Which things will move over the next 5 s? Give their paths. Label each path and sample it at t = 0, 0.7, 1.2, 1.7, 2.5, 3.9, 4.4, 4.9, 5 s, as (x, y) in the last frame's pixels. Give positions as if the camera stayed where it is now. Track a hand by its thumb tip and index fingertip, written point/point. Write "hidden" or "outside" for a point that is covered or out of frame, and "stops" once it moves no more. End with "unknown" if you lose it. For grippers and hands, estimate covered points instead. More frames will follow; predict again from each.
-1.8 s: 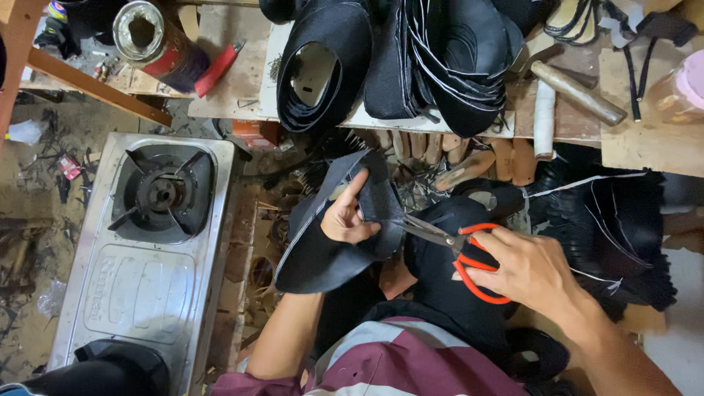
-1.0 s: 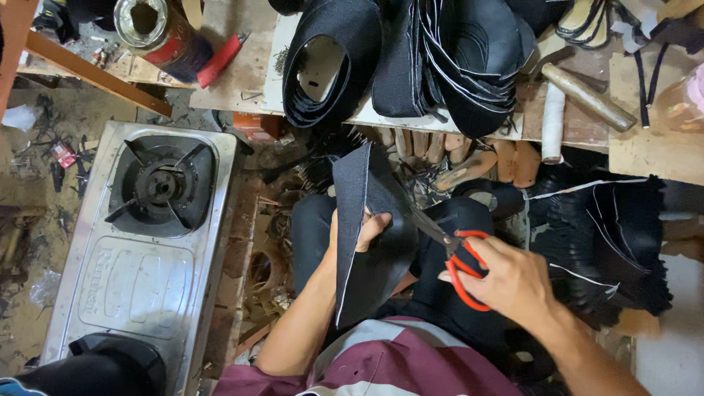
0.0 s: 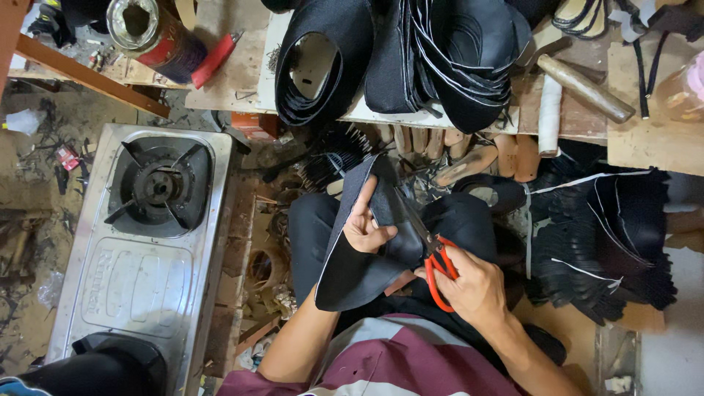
red-handled scissors: (431, 244) (446, 237) (446, 233) (448, 260) (440, 259) (432, 251) (436, 247) (454, 245) (462, 240)
black shoe upper: (366, 240) (366, 246) (385, 263) (360, 256) (357, 257) (349, 251) (359, 250) (345, 228) (340, 221)
left hand: (395, 233)/(376, 174) (400, 234)/(378, 180) (391, 229)/(382, 193) (385, 233)/(371, 191) (383, 231)/(368, 191) (388, 237)/(367, 194) (396, 241)/(380, 197) (386, 232)/(363, 187) (390, 232)/(370, 188)
right hand: (423, 267)/(440, 241) (438, 260)/(434, 254) (429, 256)/(440, 244) (440, 292)/(457, 257) (432, 291)/(452, 253) (425, 279)/(439, 268) (433, 271)/(445, 250) (444, 270)/(450, 257) (449, 261)/(452, 252)

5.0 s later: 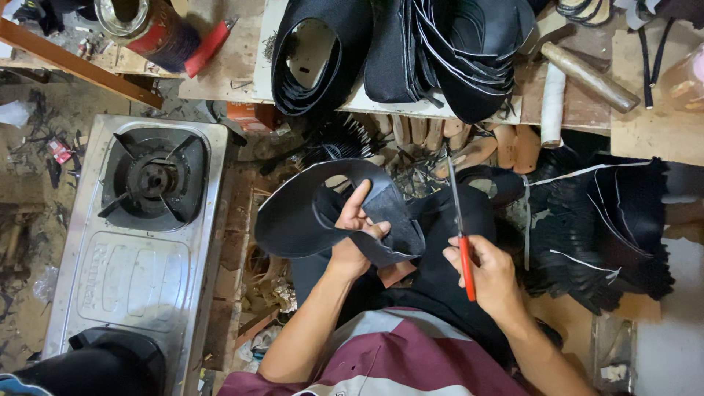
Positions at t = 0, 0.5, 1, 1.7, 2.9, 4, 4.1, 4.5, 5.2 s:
red-handled scissors: (461, 232) (443, 250) (442, 246) (464, 199) (492, 217) (514, 244) (494, 238) (426, 245) (433, 260)
black shoe upper: (339, 213) (330, 219) (338, 217) (391, 205) (409, 212) (489, 244) (476, 238) (471, 240) (462, 247)
left hand: (389, 224)/(368, 180) (375, 214)/(355, 172) (380, 215)/(360, 170) (410, 232)/(406, 190) (408, 236)/(404, 244) (407, 215)/(413, 209) (400, 217)/(406, 214) (371, 235)/(376, 230) (366, 245)/(372, 243)
right hand: (448, 253)/(451, 244) (435, 281)/(452, 245) (437, 272)/(453, 246) (438, 225)/(444, 210) (451, 243)/(462, 230) (488, 234)/(503, 227) (474, 227)/(489, 227) (426, 223)/(434, 224) (423, 251)/(430, 256)

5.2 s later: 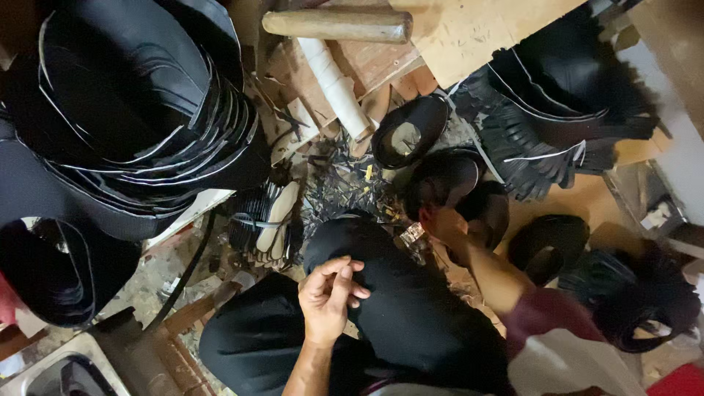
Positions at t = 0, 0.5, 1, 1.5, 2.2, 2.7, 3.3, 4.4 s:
red-handled scissors: (427, 213) (471, 207) (452, 203) (494, 208) (508, 172) (381, 201) (410, 217) (411, 229)
black shoe upper: (443, 183) (472, 230) (439, 176) hidden hidden hidden hidden hidden
black shoe upper: (60, 231) (60, 231) (60, 231) (60, 231) (91, 283) (359, 327) (318, 334) (305, 335)
left hand: (345, 269)/(350, 262) (353, 264)/(356, 255) (368, 256)/(374, 247) (261, 230)/(242, 216) (200, 234)/(194, 222) (349, 233)/(349, 220) (351, 257)/(304, 216) (334, 254)/(314, 234)
right hand: (410, 214)/(422, 211) (457, 210)/(469, 207) (435, 200)/(445, 194) (472, 218)/(482, 208) (477, 178)/(484, 168) (377, 238)/(375, 209) (423, 250)/(418, 218) (435, 259)/(415, 214)

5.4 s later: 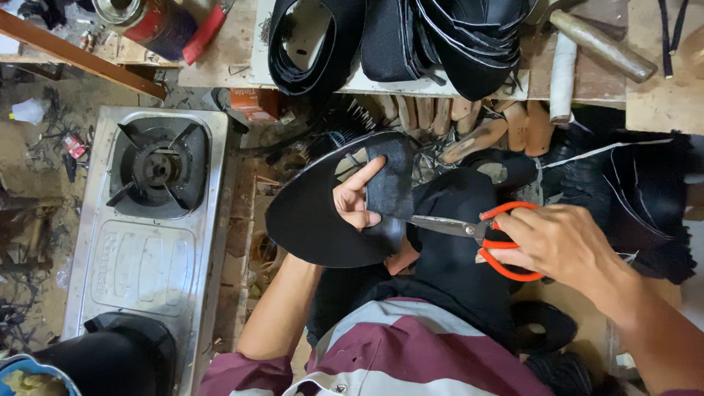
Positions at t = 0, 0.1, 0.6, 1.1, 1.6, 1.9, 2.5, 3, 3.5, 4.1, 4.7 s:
red-handled scissors: (476, 231) (476, 231) (479, 233) (455, 242) (427, 241) (428, 238) (428, 243) (438, 241) (447, 227) (444, 257) (434, 247)
black shoe upper: (341, 204) (346, 206) (350, 210) (394, 221) (390, 223) (390, 227) (392, 234) (380, 237) (398, 263) (378, 253) (368, 264)
left hand: (375, 222)/(382, 162) (372, 224)/(381, 165) (377, 221)/(386, 164) (389, 207)/(374, 163) (387, 220)/(370, 173) (396, 220)/(382, 175) (396, 223)/(384, 179) (389, 219)/(379, 201) (385, 222)/(384, 204) (374, 222)/(359, 185) (377, 234)/(367, 192)
right hand: (488, 259)/(503, 222) (492, 258)/(507, 224) (488, 260)/(509, 227) (449, 268)/(470, 241) (435, 261)/(438, 235) (433, 258)/(435, 237) (429, 257)/(431, 236) (435, 259)/(428, 254) (423, 255)/(436, 243) (433, 288)/(451, 254) (428, 279)/(442, 248)

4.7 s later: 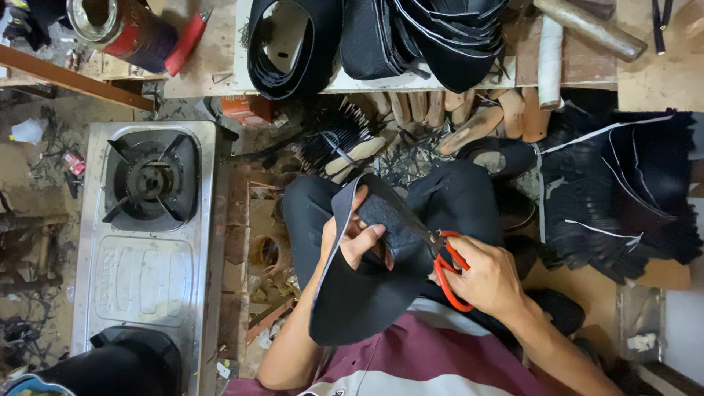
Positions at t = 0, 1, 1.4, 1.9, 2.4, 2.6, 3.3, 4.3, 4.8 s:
red-handled scissors: (435, 241) (431, 235) (457, 232) (462, 179) (461, 198) (438, 207) (437, 221) (428, 213) (451, 223)
black shoe upper: (368, 262) (369, 255) (344, 234) (368, 245) (345, 177) (357, 179) (333, 216) (485, 213) (480, 217)
left hand: (376, 232)/(365, 190) (380, 234)/(371, 188) (378, 225)/(361, 176) (402, 251)/(407, 205) (388, 209)/(378, 170) (400, 216)/(390, 174) (394, 246)/(404, 224) (388, 229)/(401, 220) (399, 234)/(412, 225)
right hand: (431, 273)/(443, 241) (432, 260)/(441, 237) (443, 253)/(445, 239) (443, 200)/(448, 184) (439, 225)/(446, 215) (424, 233)/(424, 227) (430, 256)/(424, 227) (415, 190)/(427, 183) (443, 211)/(446, 214)

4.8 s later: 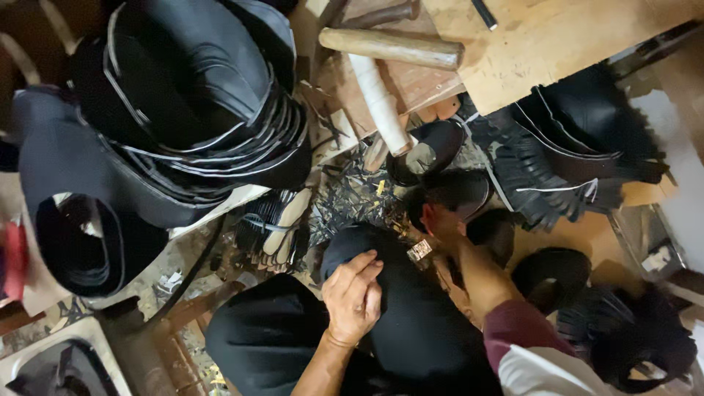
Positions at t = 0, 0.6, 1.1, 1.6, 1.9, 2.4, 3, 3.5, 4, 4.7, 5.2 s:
red-handled scissors: (427, 215) (470, 216) (513, 218) (403, 206) (399, 208) (427, 246) (428, 243) (434, 234) (407, 254) (403, 252) (408, 247)
black shoe upper: (449, 198) (471, 180) hidden hidden hidden hidden hidden hidden hidden hidden hidden
black shoe upper: (83, 204) (83, 204) (129, 242) (338, 326) (349, 344) (294, 353) (284, 343) (266, 341) (320, 316) (315, 306) (315, 319)
left hand: (371, 277)/(377, 265) (254, 228)/(229, 212) (194, 212)/(196, 204) (355, 236)/(350, 225) (360, 276)/(343, 238) (346, 274)/(304, 224) (339, 282)/(312, 225) (334, 282)/(305, 217) (357, 265)/(309, 222) (358, 267)/(312, 221) (359, 269)/(318, 221)
right hand: (412, 208)/(418, 207) (464, 238)/(470, 230) (481, 212)/(489, 198) (397, 247)/(396, 223) (389, 250)/(391, 224) (445, 281)/(433, 238) (454, 266)/(436, 223) (460, 255)/(440, 211) (416, 283)/(419, 251) (411, 272)/(408, 251) (413, 266)/(411, 258)

